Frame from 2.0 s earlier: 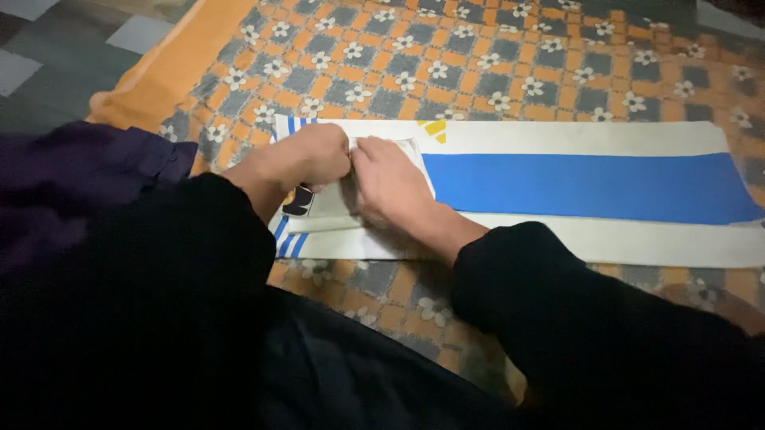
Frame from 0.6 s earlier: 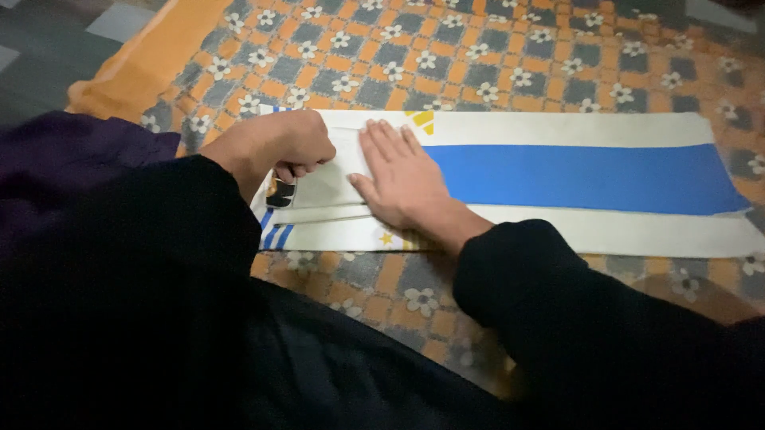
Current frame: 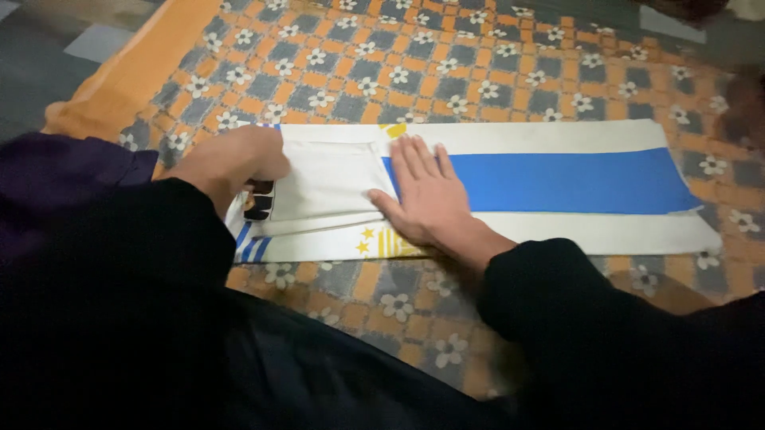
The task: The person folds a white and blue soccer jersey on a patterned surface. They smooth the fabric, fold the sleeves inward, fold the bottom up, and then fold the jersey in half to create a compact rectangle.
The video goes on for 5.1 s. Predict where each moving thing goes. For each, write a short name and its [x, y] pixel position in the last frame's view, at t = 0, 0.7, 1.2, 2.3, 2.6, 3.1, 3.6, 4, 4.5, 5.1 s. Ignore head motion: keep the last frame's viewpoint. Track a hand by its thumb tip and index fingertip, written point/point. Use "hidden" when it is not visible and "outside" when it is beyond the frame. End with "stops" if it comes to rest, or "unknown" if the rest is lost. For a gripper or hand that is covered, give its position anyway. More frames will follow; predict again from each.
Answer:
white and blue soccer jersey: [472, 189] [467, 190] [455, 198] [433, 190] [417, 194] [395, 195] stops
left hand: [280, 168]/[271, 171] [369, 196]/[347, 203] [410, 176]/[389, 187] [566, 126]/[538, 152] [510, 166]/[488, 167] [417, 164]/[398, 170] [402, 166]/[385, 172] [402, 167]/[389, 173] [483, 167]/[479, 145] [466, 171]/[450, 139]
right hand: [368, 195]/[392, 150] [667, 170]/[703, 185] [655, 169]/[682, 175] [530, 186]/[520, 187] [603, 139]/[585, 147] [582, 157]/[569, 163] [574, 161]/[567, 165] [575, 162]/[567, 166] [527, 168]/[524, 156] [476, 181]/[475, 144]

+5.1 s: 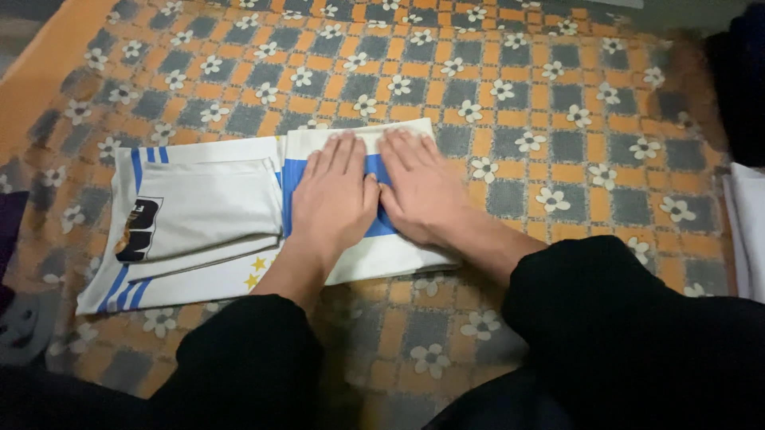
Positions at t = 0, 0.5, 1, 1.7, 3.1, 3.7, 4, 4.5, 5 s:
left hand: [371, 178]/[356, 142] [371, 186]/[357, 150] [372, 206]/[357, 169] [367, 168]/[339, 139] [239, 222]/[228, 218] [315, 275]/[310, 261] [317, 259]/[312, 257] [318, 266]/[313, 252] [311, 260]/[304, 251]
right hand: [381, 188]/[381, 146] [378, 197]/[388, 148] [375, 214]/[390, 166] [386, 175]/[401, 131] [444, 205]/[464, 207] [434, 217]/[444, 228] [435, 216]/[446, 227] [435, 220]/[446, 230] [435, 224]/[447, 231]

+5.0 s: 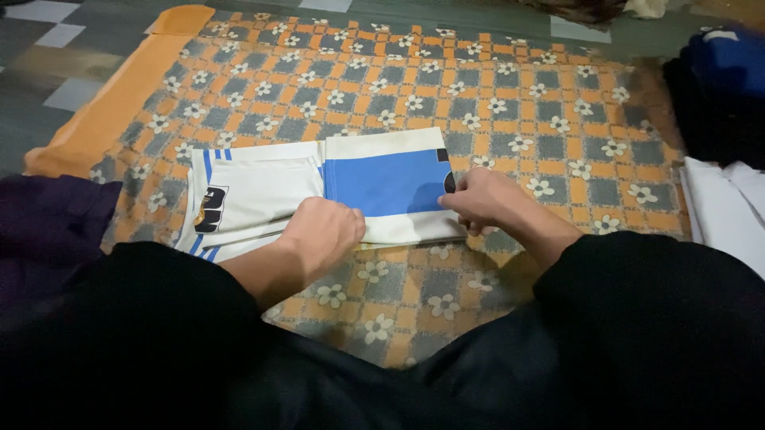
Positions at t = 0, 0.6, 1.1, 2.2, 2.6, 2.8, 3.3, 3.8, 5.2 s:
left hand: [344, 239]/[338, 232] [337, 232]/[335, 231] [321, 212]/[321, 232] [355, 216]/[347, 226] [363, 217]/[352, 225] [369, 196]/[373, 197] [347, 163]/[334, 154] [359, 200]/[352, 166] [382, 193]/[359, 157]
right hand: [447, 202]/[455, 211] [446, 203]/[454, 214] [434, 214]/[444, 221] [404, 234]/[415, 241] [414, 228]/[422, 239] [403, 206]/[405, 217] [447, 144]/[444, 162] [448, 172]/[454, 175] [397, 182]/[417, 151]

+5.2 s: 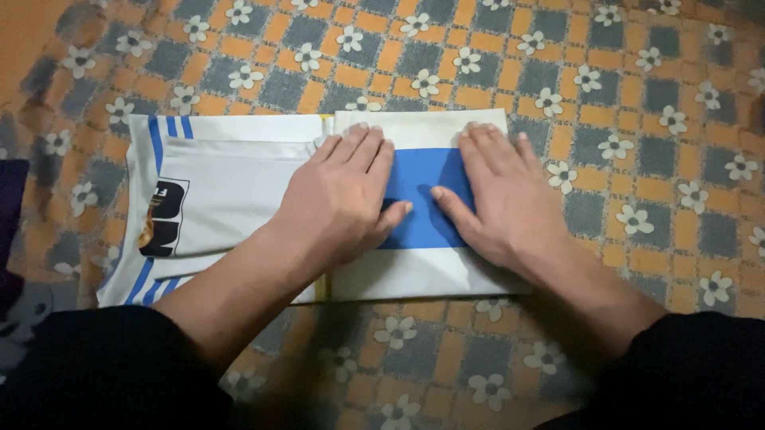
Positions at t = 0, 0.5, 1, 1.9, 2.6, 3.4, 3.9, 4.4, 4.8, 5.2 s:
white and blue soccer jersey: [323, 205] [323, 205] [323, 205] [323, 205] [323, 205] [323, 205] [321, 218] [282, 222] [242, 201] [229, 196]
left hand: [411, 201]/[380, 140] [396, 218]/[369, 140] [393, 238]/[389, 147] [383, 257]/[388, 161] [376, 257]/[382, 156] [354, 214]/[315, 144] [204, 183]/[152, 163] [240, 100]/[232, 139] [172, 117]/[186, 138] [114, 176]/[117, 179]
right hand: [434, 187]/[463, 136] [448, 186]/[478, 130] [432, 222]/[442, 135] [437, 255]/[440, 145] [448, 254]/[460, 140] [480, 174]/[510, 146] [479, 189]/[497, 190] [359, 151]/[373, 127] [150, 163]/[190, 164] [119, 203]/[144, 191]

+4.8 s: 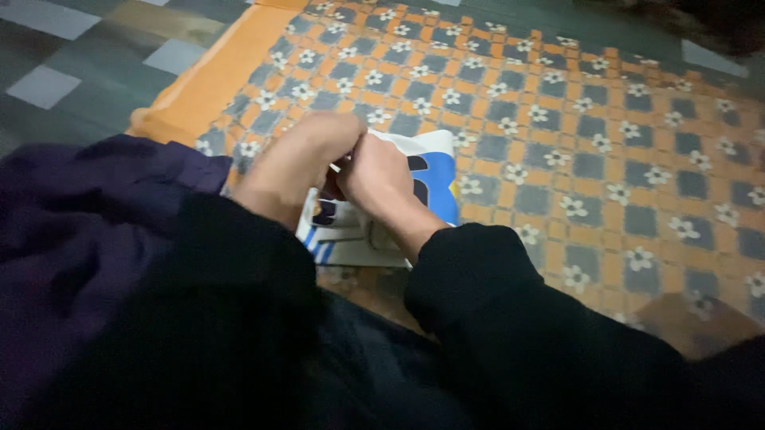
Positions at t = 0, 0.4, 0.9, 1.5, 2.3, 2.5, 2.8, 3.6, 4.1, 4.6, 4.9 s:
white and blue soccer jersey: [382, 197] [365, 198] [367, 191] [364, 192] [360, 195] [358, 192] [360, 204] stops
left hand: [355, 134]/[349, 152] [289, 176]/[288, 179] [308, 163]/[295, 169] [303, 182]/[295, 179] [295, 191]/[289, 187] [296, 181]/[287, 191] [366, 169]/[361, 152] [361, 174]/[338, 144] [360, 175]/[339, 143] [348, 206]/[324, 163] [353, 207]/[346, 162]
right hand: [334, 163]/[349, 169] [312, 186]/[319, 184] [304, 186]/[311, 176] [348, 189]/[345, 179] [379, 202]/[399, 173] [377, 196]/[397, 169] [367, 167]/[374, 142] [393, 190]/[429, 160] [385, 217]/[407, 177] [368, 210]/[400, 172] [358, 194]/[386, 160]

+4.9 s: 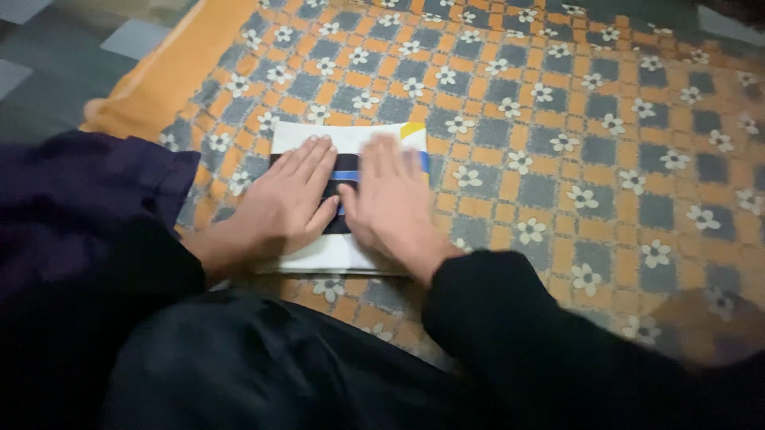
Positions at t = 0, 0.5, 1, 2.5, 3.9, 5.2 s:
white and blue soccer jersey: [347, 197] [347, 197] [347, 197] [346, 182] [348, 184] [518, 225]
left hand: [336, 200]/[327, 150] [335, 184]/[329, 143] [344, 195]/[333, 150] [277, 154]/[268, 164] [278, 156]/[269, 164] [467, 189]/[418, 194]
right hand: [340, 186]/[371, 147] [344, 165]/[387, 133] [358, 179]/[393, 144] [310, 235]/[319, 222] [304, 223]/[299, 207] [578, 199]/[585, 217]

